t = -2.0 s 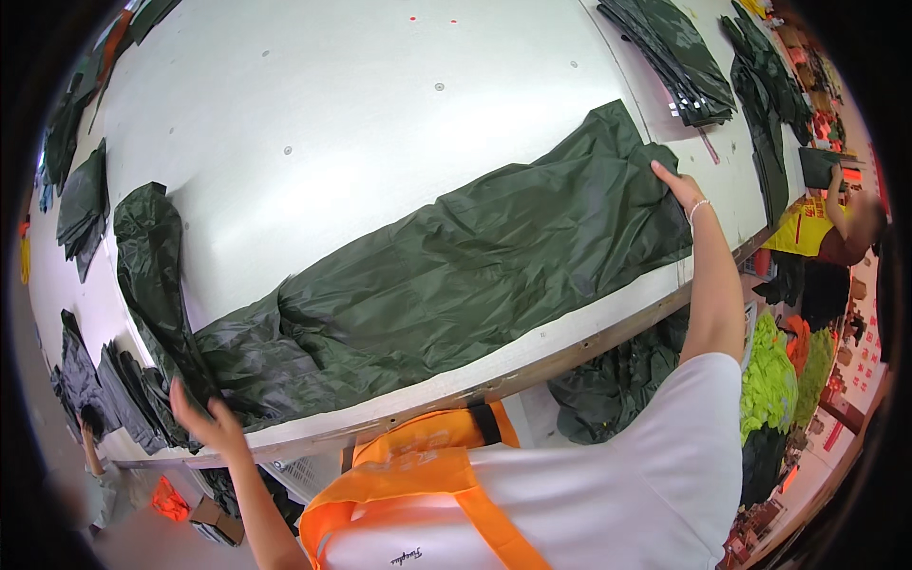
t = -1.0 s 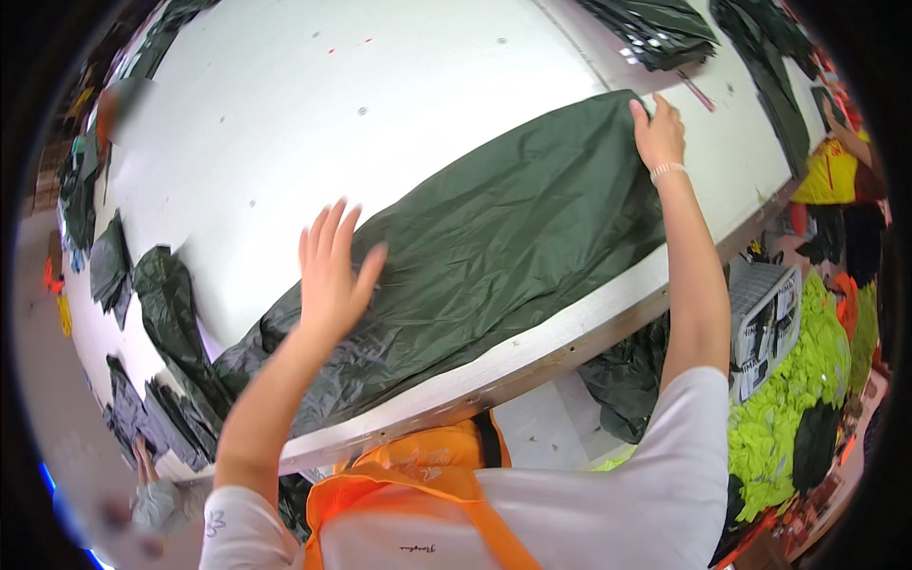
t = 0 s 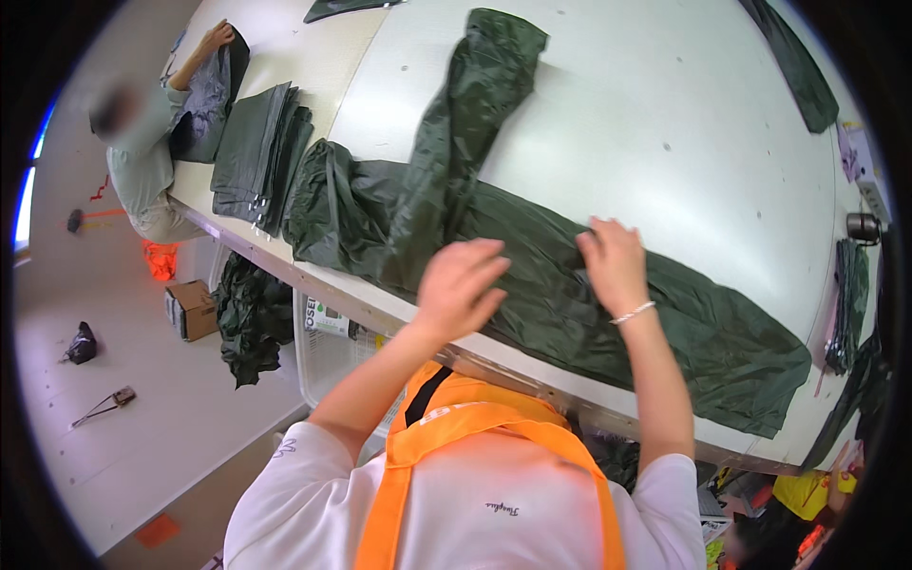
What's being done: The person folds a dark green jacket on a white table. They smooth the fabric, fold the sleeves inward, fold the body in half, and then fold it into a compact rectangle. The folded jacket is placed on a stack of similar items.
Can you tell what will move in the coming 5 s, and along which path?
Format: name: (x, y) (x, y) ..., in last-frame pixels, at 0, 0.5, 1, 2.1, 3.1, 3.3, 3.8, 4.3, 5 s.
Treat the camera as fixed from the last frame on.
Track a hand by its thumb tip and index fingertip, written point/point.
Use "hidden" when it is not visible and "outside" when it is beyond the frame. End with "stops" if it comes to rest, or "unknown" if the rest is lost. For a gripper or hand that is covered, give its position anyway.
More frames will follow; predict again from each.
dark green rain garment: (534, 278) (455, 234) (479, 260) (469, 261) (544, 258) (573, 272) (569, 248) (533, 263) (484, 209)
left hand: (492, 291)/(500, 259) (346, 202)/(365, 175) (342, 200)/(360, 178) (339, 153)/(346, 146) (395, 167)/(371, 137) (477, 179)/(465, 136) (649, 311)/(653, 256) (615, 272)/(649, 256) (580, 264)/(606, 248)
right hand: (579, 235)/(593, 212) (493, 34)/(512, 21) (721, 422)/(729, 403) (809, 468)/(817, 456) (689, 324)/(717, 310) (723, 346)/(739, 339) (745, 390)/(745, 373) (733, 226)/(742, 145) (663, 248)/(657, 236)

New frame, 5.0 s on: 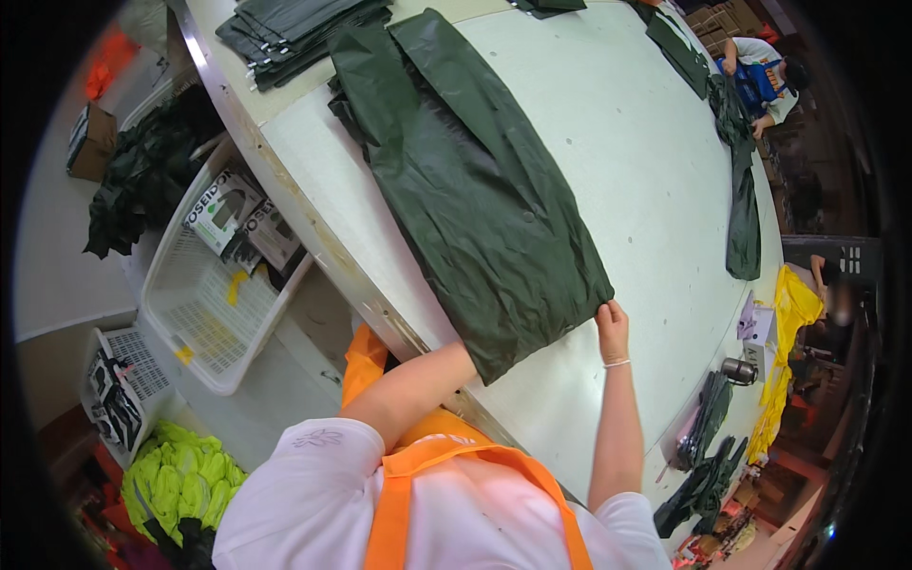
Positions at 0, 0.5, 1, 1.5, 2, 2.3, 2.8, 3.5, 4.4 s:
dark green rain garment: (470, 199) (466, 216) (457, 211) (451, 185) (446, 145) (441, 121) (447, 117) (442, 128) (438, 120)
left hand: (538, 284)/(555, 284) (511, 288)/(522, 289) (477, 336)/(466, 355) (339, 174)/(344, 146) (371, 136)/(393, 115) (334, 68)/(341, 50) (434, 50)/(411, 41) (395, 23)/(395, 31) (373, 74)/(372, 74)
right hand: (599, 305)/(593, 296) (582, 275)/(579, 281) (559, 268)/(571, 274) (481, 261)/(498, 221) (490, 199)/(504, 179) (457, 128)/(471, 125) (449, 134)/(470, 124) (433, 44)/(438, 43) (492, 74)/(496, 83)

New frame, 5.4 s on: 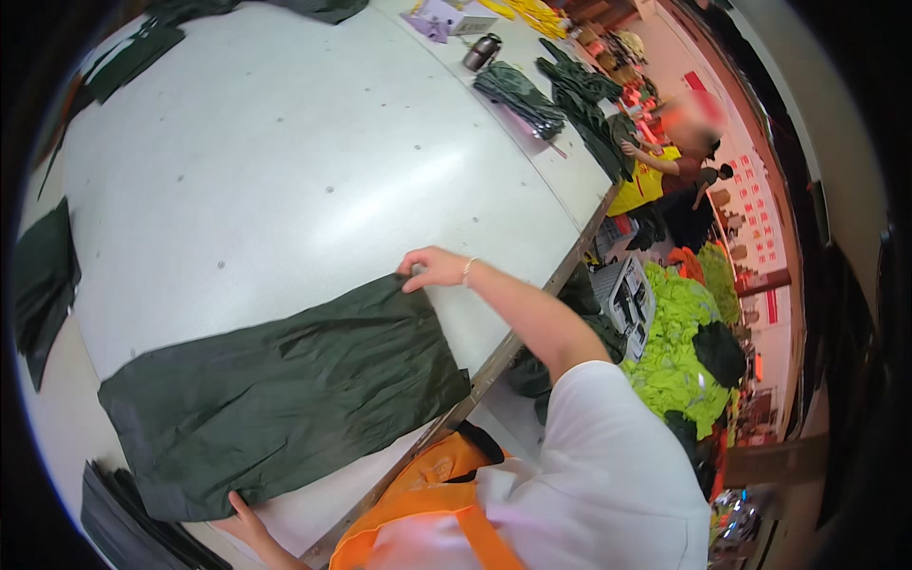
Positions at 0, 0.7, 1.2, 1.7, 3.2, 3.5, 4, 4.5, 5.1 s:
dark green rain garment: (292, 399) (227, 417) (209, 423) (161, 471) (233, 427) (244, 428) (277, 424) (274, 420) (280, 413)
left hand: (225, 490)/(203, 491) (205, 483)/(199, 482) (182, 488)/(181, 488) (197, 536)/(180, 524) (209, 503)/(210, 509) (226, 514)/(217, 514) (243, 456)/(199, 437) (216, 460)/(193, 442) (247, 444)/(199, 437)
right hand: (406, 290)/(402, 277) (334, 354)/(317, 325) (135, 389)/(145, 367) (115, 415)/(112, 405) (146, 377)/(158, 367) (155, 399)/(167, 386) (183, 420)/(182, 401) (184, 450)/(167, 426) (334, 251)/(337, 225)

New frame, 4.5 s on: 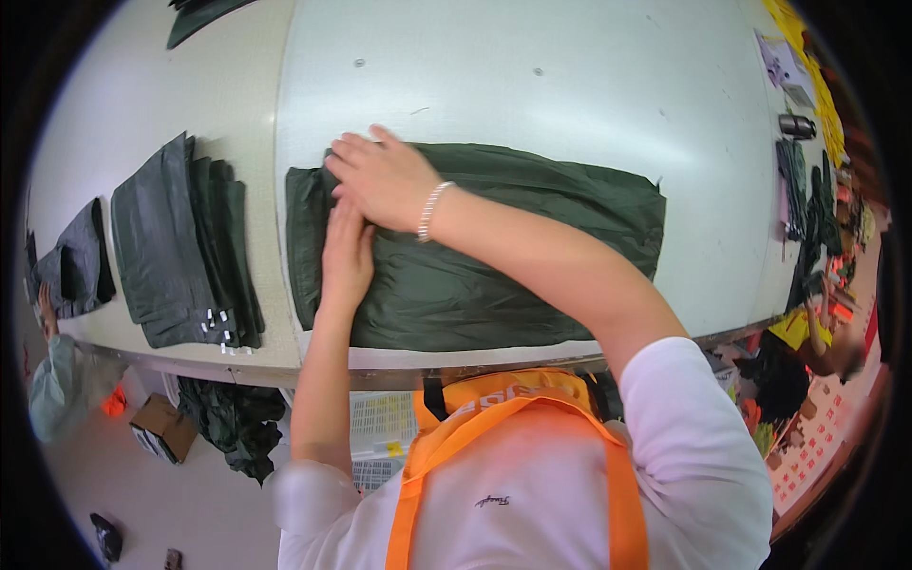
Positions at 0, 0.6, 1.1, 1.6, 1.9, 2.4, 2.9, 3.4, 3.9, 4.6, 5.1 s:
dark green rain garment: (477, 245) (480, 242) (473, 233) (486, 272) (484, 270) (509, 248) (505, 274) (516, 236) (580, 299) (555, 297) (546, 316)
left hand: (366, 229)/(360, 194) (416, 239)/(372, 196) (531, 235)/(514, 187) (535, 295)/(542, 254) (524, 299)/(531, 260) (505, 286)/(504, 261) (434, 298)/(398, 282) (424, 194)/(429, 194) (504, 384)/(500, 387) (531, 286)/(519, 246) (513, 357)/(471, 334)
right hand: (342, 194)/(343, 158) (658, 174)/(671, 158) (630, 239)/(633, 216) (441, 178)/(463, 176) (541, 210)/(552, 156) (577, 243)/(578, 240) (567, 261)/(578, 245) (578, 150)/(556, 154) (644, 314)/(653, 317) (555, 294)/(573, 251) (583, 330)/(629, 280)

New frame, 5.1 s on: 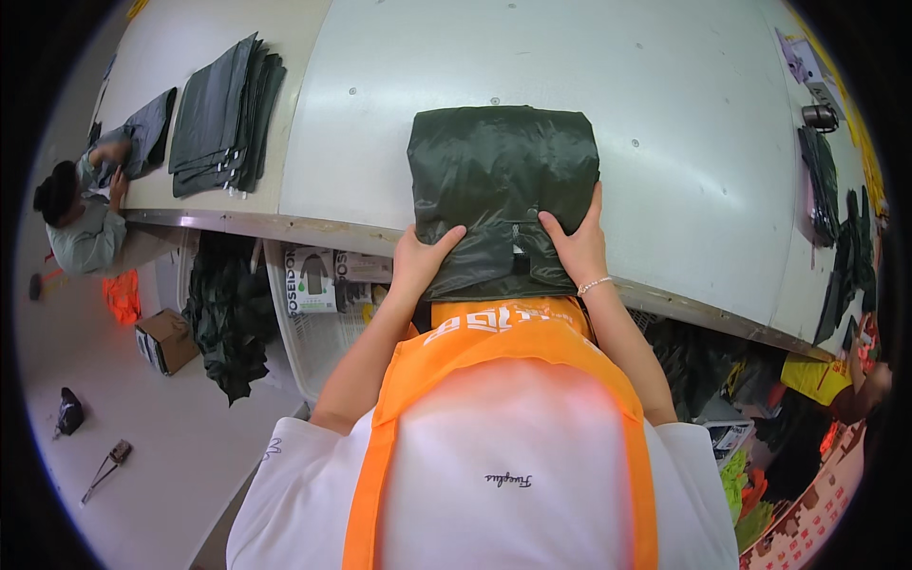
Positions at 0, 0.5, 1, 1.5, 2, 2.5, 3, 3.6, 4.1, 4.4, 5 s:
dark green rain garment: (503, 199) (468, 180) (395, 108) (389, 126) (618, 227) (543, 223) (513, 191) (534, 194) (533, 181) (565, 192) (499, 163)
dark green zip pouch: (214, 111) (214, 111) (214, 111) (212, 112) (457, 115) (471, 114) (497, 91) (493, 115) (536, 122) (604, 120) (521, 93)
left hand: (462, 234)/(432, 217) (453, 234)/(395, 212) (454, 189)/(454, 176) (270, 99)/(250, 86) (516, 193)/(508, 158) (496, 141)/(494, 141) (430, 152)/(424, 128) (516, 258)/(495, 252) (571, 220)/(575, 217) (491, 198)/(508, 135) (473, 187)/(477, 184)
right hand: (541, 217)/(602, 185) (505, 212)/(529, 147) (408, 158)/(424, 110) (410, 164)/(419, 137) (598, 241)/(637, 218) (557, 309)/(580, 248) (516, 213)/(530, 171) (532, 174)/(539, 163) (538, 176)/(547, 164) (595, 149)/(609, 132) (530, 138)/(531, 133)

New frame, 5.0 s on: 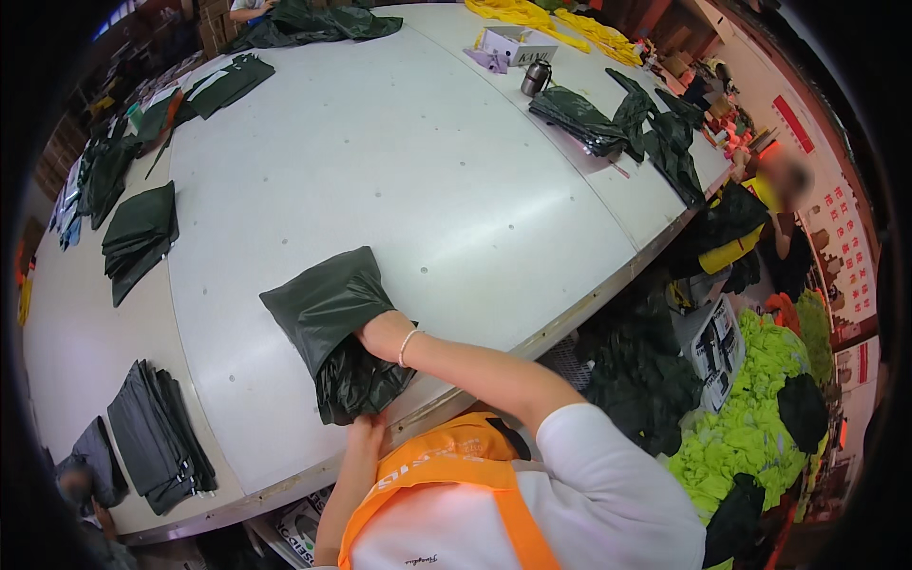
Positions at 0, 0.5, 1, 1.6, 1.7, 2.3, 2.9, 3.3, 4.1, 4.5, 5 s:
dark green rain garment: (356, 363) (356, 355) (365, 357) (369, 356) (368, 354) (342, 351) (339, 338) (358, 327) (378, 316) (395, 330) (396, 315)
dark green zip pouch: (331, 306) (323, 307) (326, 314) (335, 308) (334, 307) (311, 315) (324, 315) (346, 309) (363, 291) (373, 304) (383, 309)
left hand: (356, 391)/(359, 385) (355, 375)/(359, 359) (366, 385)/(364, 374) (373, 386)/(372, 377) (369, 382)/(371, 372) (346, 381)/(350, 367) (366, 360)/(369, 320) (385, 338)/(374, 296) (394, 326)/(415, 298) (421, 331)/(433, 315) (420, 308)/(426, 288)
right hand: (356, 335)/(356, 329) (363, 327)/(357, 317) (339, 335)/(338, 323) (320, 304)/(319, 284) (316, 309)/(315, 290) (353, 393)/(351, 391) (374, 354)/(362, 356) (391, 338)/(386, 347) (428, 333)/(436, 328) (449, 340)/(452, 337) (415, 379)/(413, 375)

